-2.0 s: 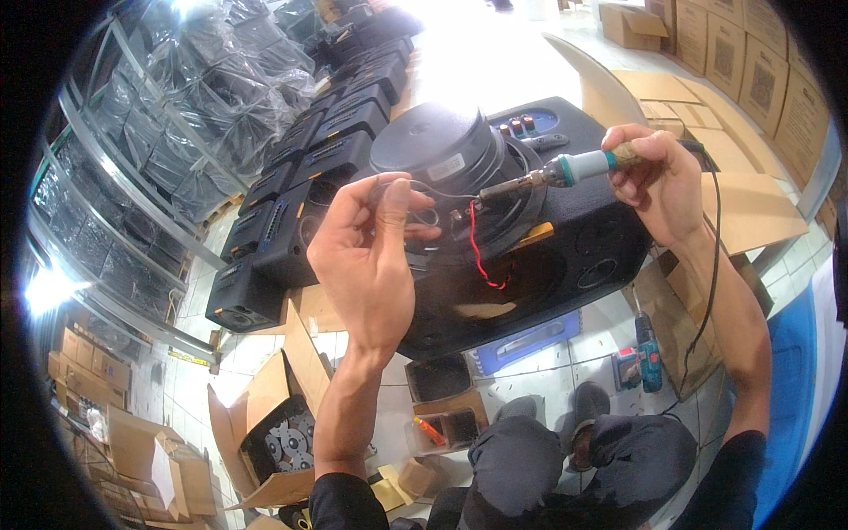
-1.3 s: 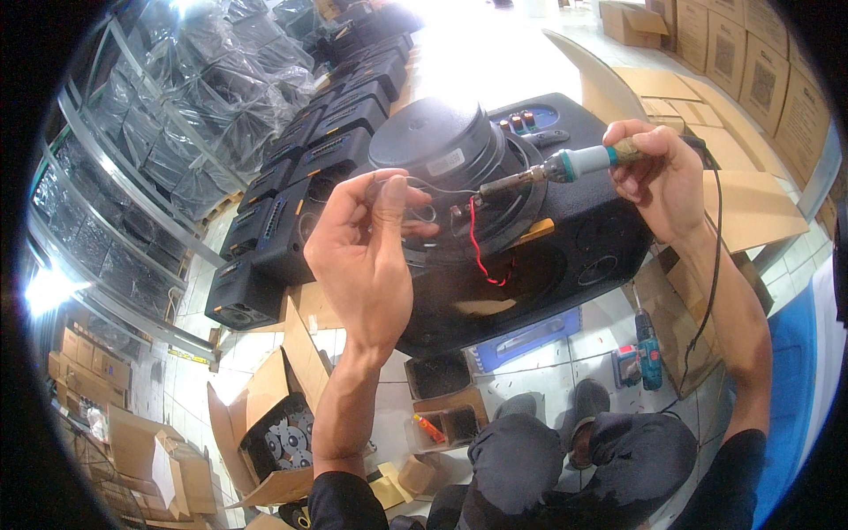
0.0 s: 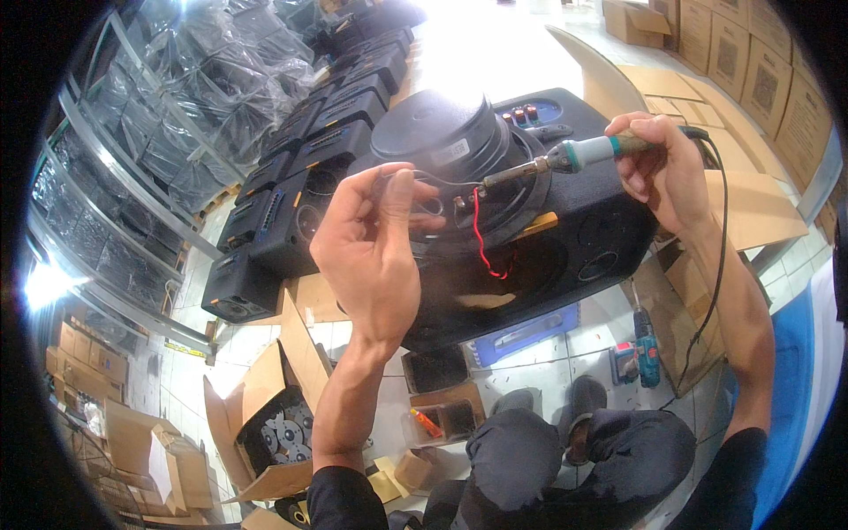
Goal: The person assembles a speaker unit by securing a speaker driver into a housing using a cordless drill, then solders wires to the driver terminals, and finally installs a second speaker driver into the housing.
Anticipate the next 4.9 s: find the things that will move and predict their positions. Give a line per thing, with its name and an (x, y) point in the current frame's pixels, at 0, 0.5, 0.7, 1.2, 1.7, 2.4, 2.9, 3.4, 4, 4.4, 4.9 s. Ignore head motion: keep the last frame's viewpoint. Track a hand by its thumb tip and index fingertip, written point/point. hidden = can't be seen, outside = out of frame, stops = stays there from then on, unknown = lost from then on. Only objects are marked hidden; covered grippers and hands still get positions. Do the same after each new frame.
soldering iron with teal and grey handle: (588, 151) (587, 151) (587, 154) (589, 156) (595, 194) (600, 175) (580, 161) (578, 149) (574, 145) (574, 140) (569, 133)
coil of silver solder wire: (427, 193) (403, 205) (388, 225) (383, 262) (382, 271) (383, 222) (395, 213) (400, 213) stops
left hand: (404, 175)/(408, 167) (364, 192)/(375, 181) (345, 218)/(358, 202) (337, 254)/(348, 240) (336, 267)/(349, 252) (344, 214)/(357, 202) (366, 199)/(376, 188) (369, 196)/(386, 188) (379, 201)/(391, 190) (381, 199)/(389, 188) (368, 197)/(385, 189)
right hand: (641, 116)/(607, 133) (640, 120)/(607, 132) (639, 123)/(605, 137) (642, 129)/(605, 141) (652, 188)/(614, 185) (668, 160)/(626, 160) (647, 127)/(607, 142) (632, 106)/(597, 125) (626, 99)/(590, 119) (626, 96)/(590, 116) (617, 86)/(583, 106)

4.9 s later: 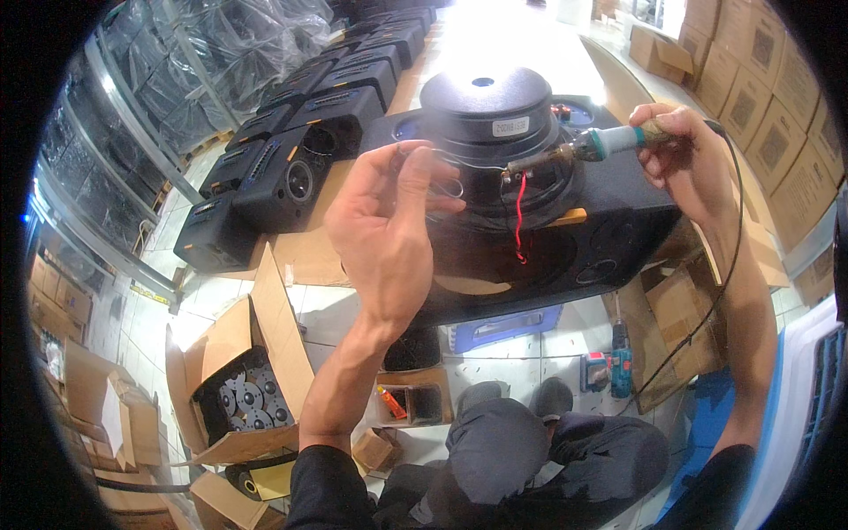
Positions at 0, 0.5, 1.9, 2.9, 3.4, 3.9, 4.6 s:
left hand: (417, 150)/(430, 147) (419, 151)/(432, 148) (417, 158)/(429, 149) (429, 167)/(437, 159) (432, 168)/(439, 158) (423, 169)/(431, 159) (418, 171)/(420, 157)
right hand: (665, 112)/(629, 119) (654, 103)/(622, 114) stops

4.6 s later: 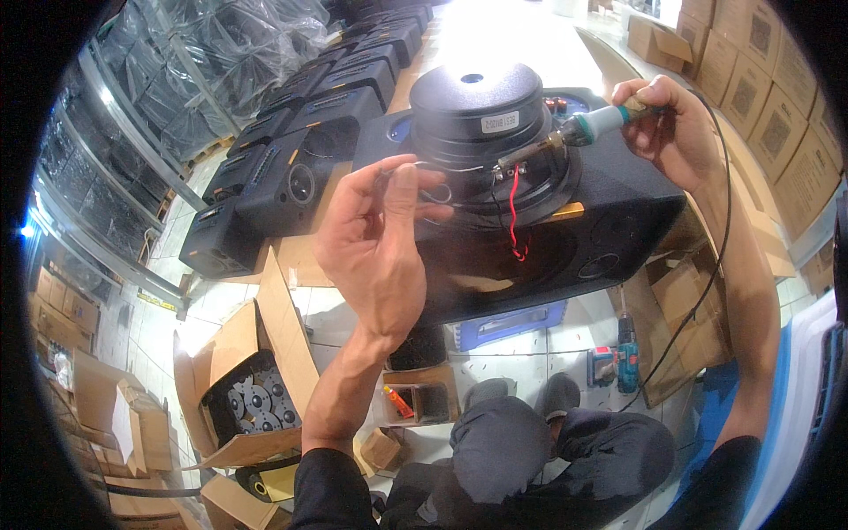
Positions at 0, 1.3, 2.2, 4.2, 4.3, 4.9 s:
soldering iron with teal and grey handle: (599, 122) (706, 369) (683, 385) hidden hidden (631, 419)
coil of silver solder wire: (435, 180) (467, 373) (460, 384) (446, 366) (442, 368) (432, 374)
left hand: (407, 171)/(409, 157) (456, 358)/(463, 360) (450, 369)/(456, 371) (438, 343)/(444, 346) (435, 344)/(440, 347) (424, 352)/(431, 356)
right hand: (644, 89)/(614, 105) (693, 397)/(696, 382) (659, 413)/(658, 394) unknown

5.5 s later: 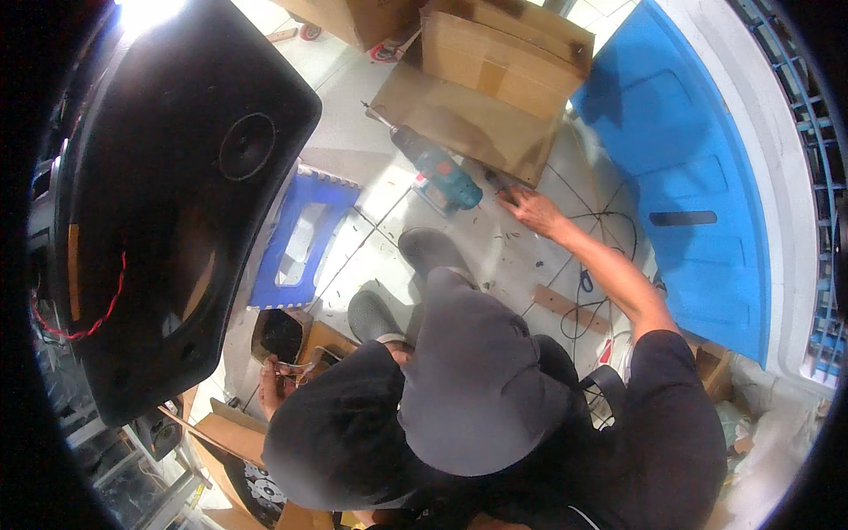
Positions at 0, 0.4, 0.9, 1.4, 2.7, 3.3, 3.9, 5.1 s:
coil of silver solder wire: (290, 370) (289, 369) (291, 366) (291, 365) (292, 367) (293, 365) (295, 363) (299, 350)
left hand: (260, 364)/(272, 357) (261, 364)/(273, 357) (259, 362)/(271, 354) (262, 359)/(274, 352) (262, 361)/(272, 353) (262, 360)/(273, 353) (263, 358)/(275, 351) (287, 351)/(290, 343)
right hand: (516, 211)/(502, 198) (480, 220)/(475, 198) (489, 219)/(488, 197) (490, 225)/(490, 204) (487, 214)/(491, 194) (473, 244)/(494, 220) (458, 245)/(475, 223) (444, 222)/(441, 211)

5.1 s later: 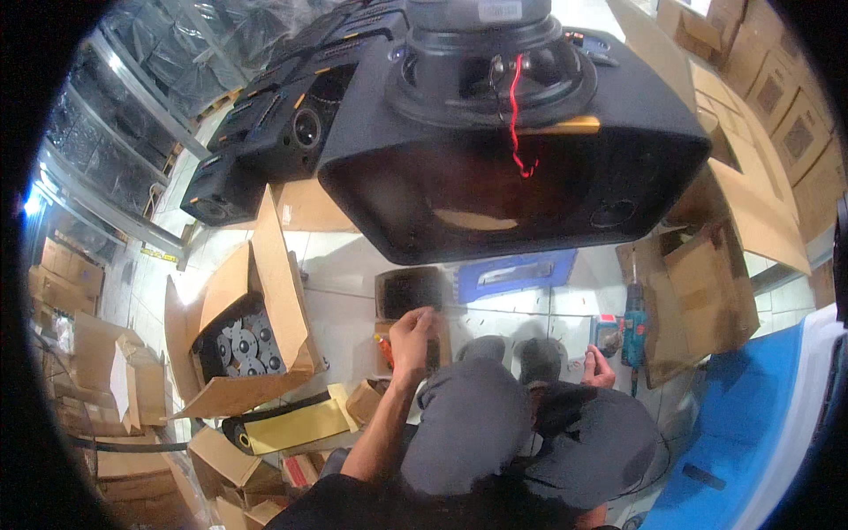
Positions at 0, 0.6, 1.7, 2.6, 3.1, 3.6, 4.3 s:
coil of silver solder wire: (435, 322) (421, 337) hidden hidden hidden hidden hidden
round black speaker driver: (488, 53) (488, 53) (488, 53) (490, 51) (493, 45) (552, 29) (486, 266)
left hand: (428, 313)/(432, 311) (405, 332)/(406, 329) (370, 302)/(368, 301) (541, 33)/outside (529, 30)/outside (554, 146)/outside (502, 360)/(477, 373)
right hand: (587, 356)/(590, 347) (577, 364)/(573, 360) (599, 359)/(597, 352) (635, 337)/(638, 310) (567, 407)/(565, 383) (621, 356)/(617, 332) (601, 187)/(582, 238)

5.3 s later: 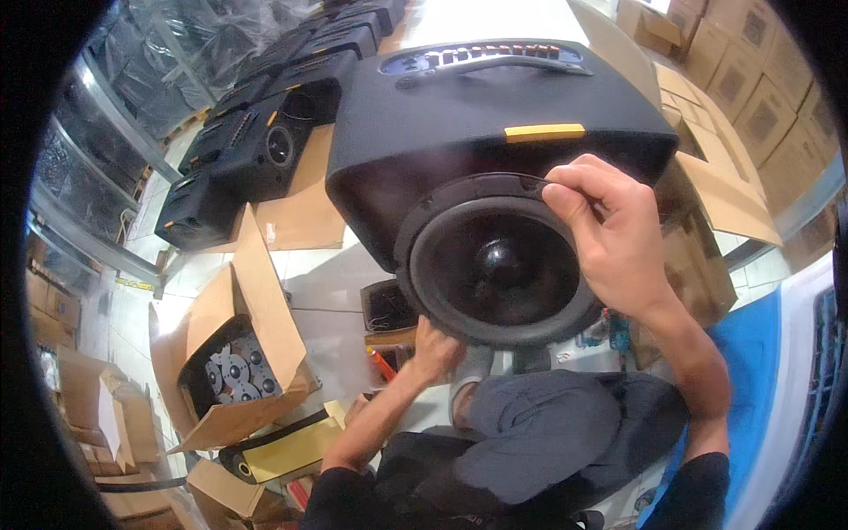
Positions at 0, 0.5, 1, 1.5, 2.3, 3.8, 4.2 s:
round black speaker driver: (498, 261) (503, 264) (507, 253) (506, 222) (505, 201) (499, 212) (447, 208)
left hand: (476, 336)/(475, 313) (422, 294)/(499, 278) (431, 268)/(501, 252) (431, 243)/(492, 221) (429, 240)/(484, 217) (434, 250)/(492, 230) (436, 247)/(499, 236)
right hand: (551, 186)/(552, 184) (538, 222)/(544, 208) (541, 218)/(549, 199) (544, 176)/(543, 153) (559, 218)/(566, 185) (546, 249)/(548, 244) (542, 248)/(540, 238)

